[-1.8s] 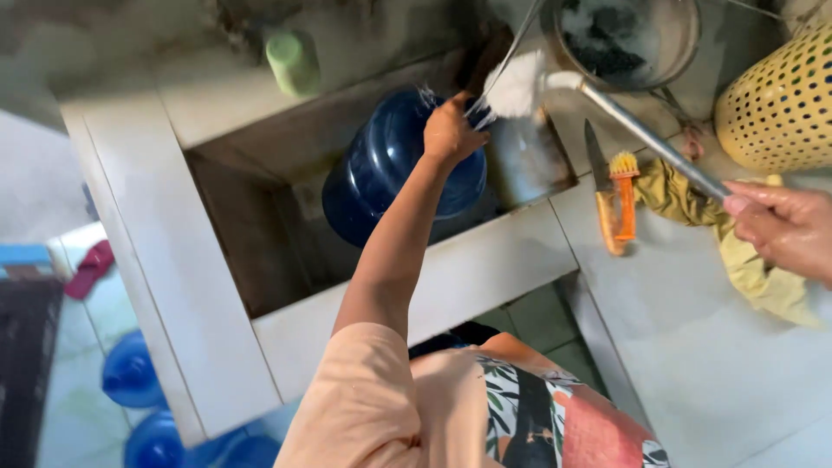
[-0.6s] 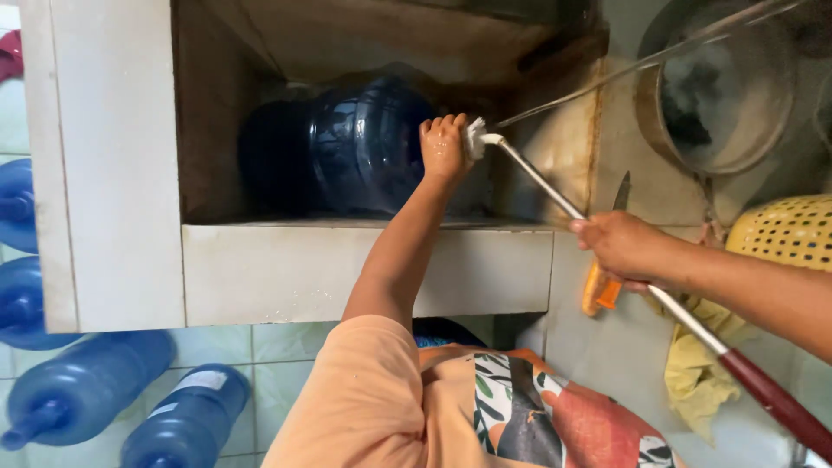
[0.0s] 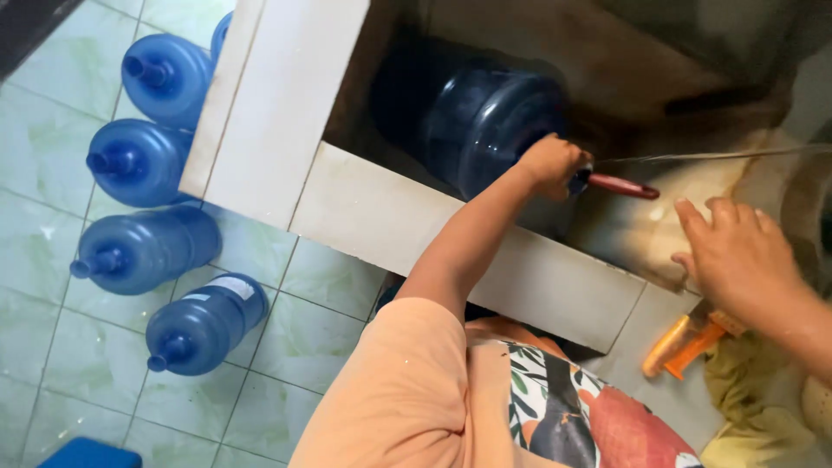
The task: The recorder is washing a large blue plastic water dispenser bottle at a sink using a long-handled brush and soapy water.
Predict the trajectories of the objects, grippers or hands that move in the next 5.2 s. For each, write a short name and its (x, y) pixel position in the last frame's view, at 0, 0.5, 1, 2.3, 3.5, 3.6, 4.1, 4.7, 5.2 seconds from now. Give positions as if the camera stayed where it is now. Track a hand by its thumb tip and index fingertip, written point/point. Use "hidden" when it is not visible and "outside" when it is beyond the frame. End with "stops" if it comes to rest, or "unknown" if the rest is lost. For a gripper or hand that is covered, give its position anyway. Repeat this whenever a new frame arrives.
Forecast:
large blue water bottle: (474, 124) (465, 120) (466, 112) (483, 114) outside outside outside outside outside
long-handled bottle brush: (539, 166) (513, 162) (510, 150) (572, 197) (565, 177) (533, 111) (524, 71) (524, 87) (541, 99)
left hand: (562, 187)/(583, 172) (555, 192)/(577, 178) (552, 191)/(565, 181) (555, 191)/(585, 177) (593, 186)/(614, 173) (584, 192)/(605, 173) (590, 181)/(617, 169) (617, 178)/(641, 159) (595, 210)/(627, 190)
right hand: (678, 262)/(680, 203) (594, 196)/(601, 188) (565, 207)/(580, 199) (606, 242)/(621, 253) (624, 295)/(629, 286) (594, 244)/(606, 241) (586, 228)/(593, 230) (597, 225)/(609, 218) (597, 223)/(607, 227)

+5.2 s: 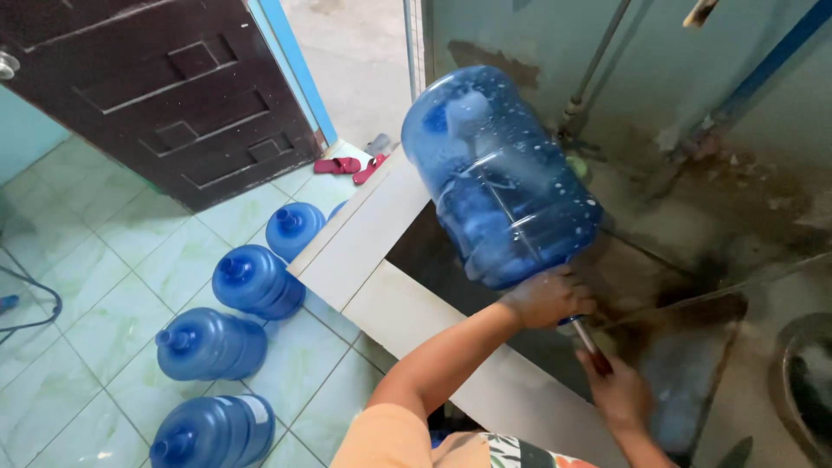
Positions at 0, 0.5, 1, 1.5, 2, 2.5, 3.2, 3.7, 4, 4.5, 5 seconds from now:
large blue water bottle: (501, 178) (497, 170) (483, 171) (452, 167) (454, 171) (455, 170) (467, 168) (469, 171) (457, 173) (441, 172) (453, 191)
long-handled bottle brush: (539, 260) (549, 264) (544, 271) (552, 282) (544, 283) (540, 284) (539, 265) (532, 264) (538, 284) (527, 279) (496, 257)
left hand: (568, 324)/(589, 309) (574, 308)/(590, 298) (565, 301)/(580, 292) (546, 284)/(555, 268) (541, 305)/(565, 279) (544, 299)/(563, 279) (552, 294)/(570, 280) (559, 294)/(571, 287) (543, 308)/(562, 291) (540, 281)/(542, 277) (548, 321)/(561, 305)
right hand: (583, 354)/(596, 366) (614, 367)/(625, 372) (603, 382)/(614, 382) (622, 375)/(633, 373) (599, 366)/(613, 370) (595, 396)/(606, 394) (591, 357)/(608, 369) (586, 362)/(602, 372) (591, 388)/(601, 389) (592, 373)/(605, 373) (556, 341)/(569, 339)

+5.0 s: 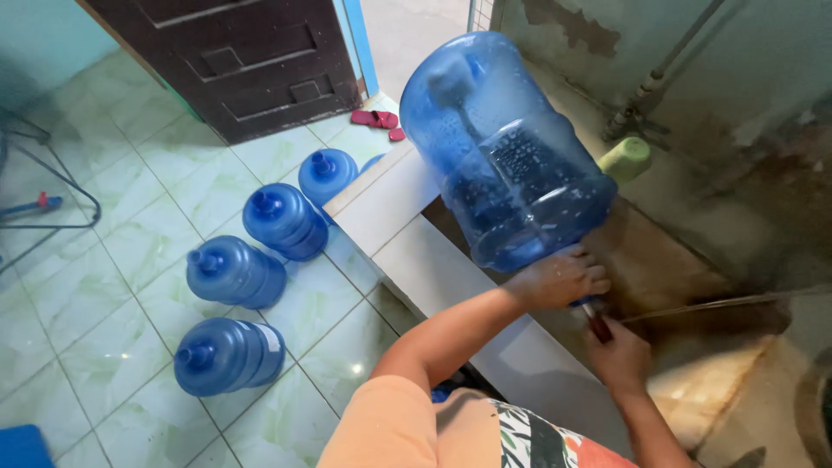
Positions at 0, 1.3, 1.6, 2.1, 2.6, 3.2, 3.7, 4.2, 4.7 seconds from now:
large blue water bottle: (507, 153) (526, 137) (522, 145) (512, 140) (510, 144) (501, 138) (517, 129) (510, 126) (502, 122)
long-handled bottle brush: (536, 230) (575, 278) (543, 235) (547, 235) (539, 226) (567, 269) (574, 265) (581, 270) (572, 272)
left hand: (581, 300)/(598, 286) (579, 286)/(609, 273) (584, 290)/(599, 285) (582, 282)/(597, 275) (588, 270)/(609, 258) (566, 285)/(595, 264) (570, 276)/(601, 253) (576, 268)/(607, 247) (573, 259)/(594, 236)
right hand: (583, 322)/(596, 323) (611, 368)/(621, 385) (580, 330)/(591, 335) (591, 347)/(605, 358) (592, 331)/(601, 329) (603, 359)/(611, 371) (616, 373)/(621, 375) (609, 378)/(619, 399) (592, 380)/(608, 400)

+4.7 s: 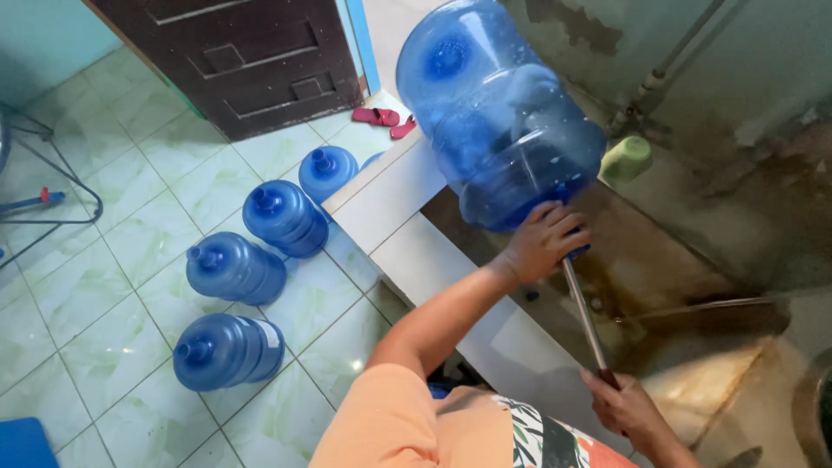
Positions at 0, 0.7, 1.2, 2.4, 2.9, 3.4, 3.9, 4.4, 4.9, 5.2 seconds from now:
large blue water bottle: (499, 114) (484, 117) (476, 116) (473, 113) (476, 111) (463, 119) (466, 109) (445, 118) (441, 123) (452, 117)
long-handled bottle brush: (568, 266) (566, 258) (558, 253) (552, 245) (602, 242) (563, 246) (563, 238) (536, 224) (548, 234) (545, 240)
left hand: (569, 254)/(590, 231) (556, 260)/(584, 241) (558, 255)/(578, 240) (553, 258)/(572, 241) (555, 244)/(585, 221) (542, 256)/(573, 231) (557, 227)/(578, 213) (538, 249)/(561, 228) (541, 247)/(566, 226) (548, 245)/(560, 233)
right hand: (586, 375)/(602, 395) (614, 356)/(617, 359) (596, 352)/(602, 364) (580, 342)/(587, 359) (686, 314)/(705, 336) (639, 320)/(652, 316) (629, 320)/(642, 327) (596, 320)/(607, 320) (611, 306)/(628, 321) (582, 344)/(581, 348)

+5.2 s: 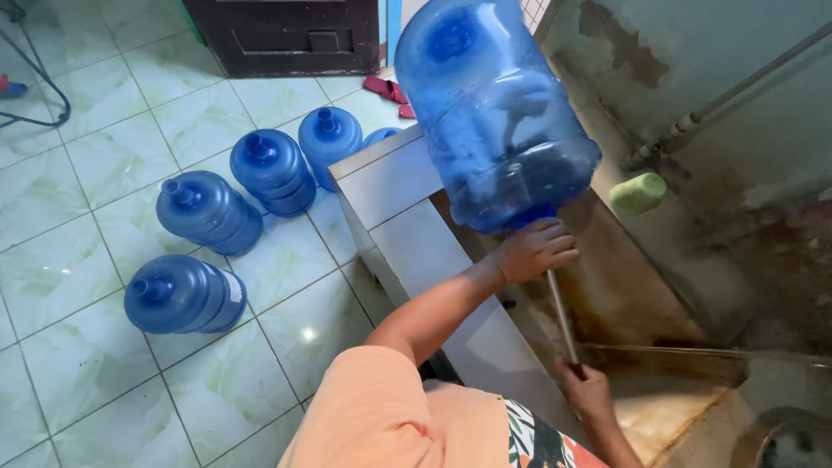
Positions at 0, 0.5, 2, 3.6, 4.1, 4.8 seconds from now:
large blue water bottle: (497, 114) (517, 109) (498, 107) (511, 121) stops
long-handled bottle brush: (546, 257) (566, 251) (559, 250) hidden (588, 293) (612, 285)
left hand: (561, 264)/(576, 255) (585, 252)/(597, 246) (548, 251)/(581, 235) (576, 254)/(601, 244) (568, 264)/(597, 251) (560, 260)/(596, 247)
right hand: (561, 365)/(558, 368) (587, 354)/(591, 364) (574, 367)/(582, 388) unknown

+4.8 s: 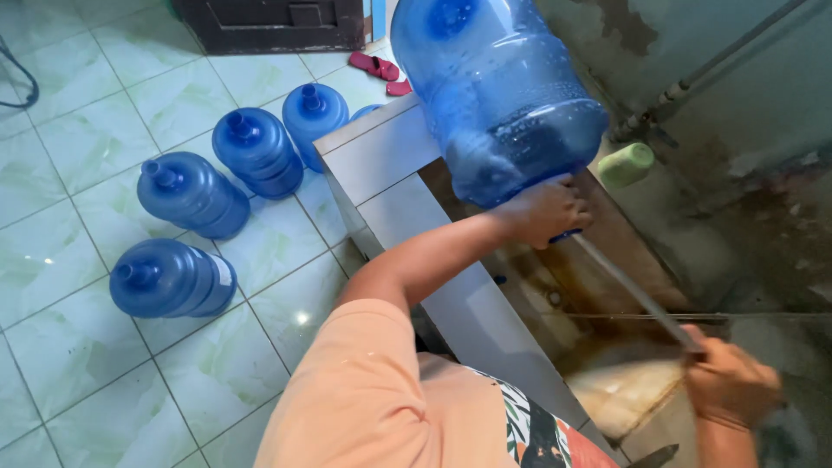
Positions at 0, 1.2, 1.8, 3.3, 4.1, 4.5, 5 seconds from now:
large blue water bottle: (499, 94) (512, 104) (527, 97) (497, 92) (487, 86) (476, 85) (474, 77)
long-handled bottle brush: (602, 260) (572, 255) (553, 245) (586, 249) (606, 263) (561, 254) (604, 227)
left hand: (550, 235)/(585, 221) (554, 251)/(589, 238) (564, 255)/(588, 243) (547, 238)/(575, 224) (539, 229)/(566, 216) (544, 218)/(570, 203) (554, 200)/(579, 188)
right hand: (681, 341)/(693, 363) (603, 347)/(612, 363) (561, 344)/(562, 362) (655, 332)/(665, 357) (663, 331)/(670, 351) (579, 360)/(589, 385) (718, 316)/(725, 337)

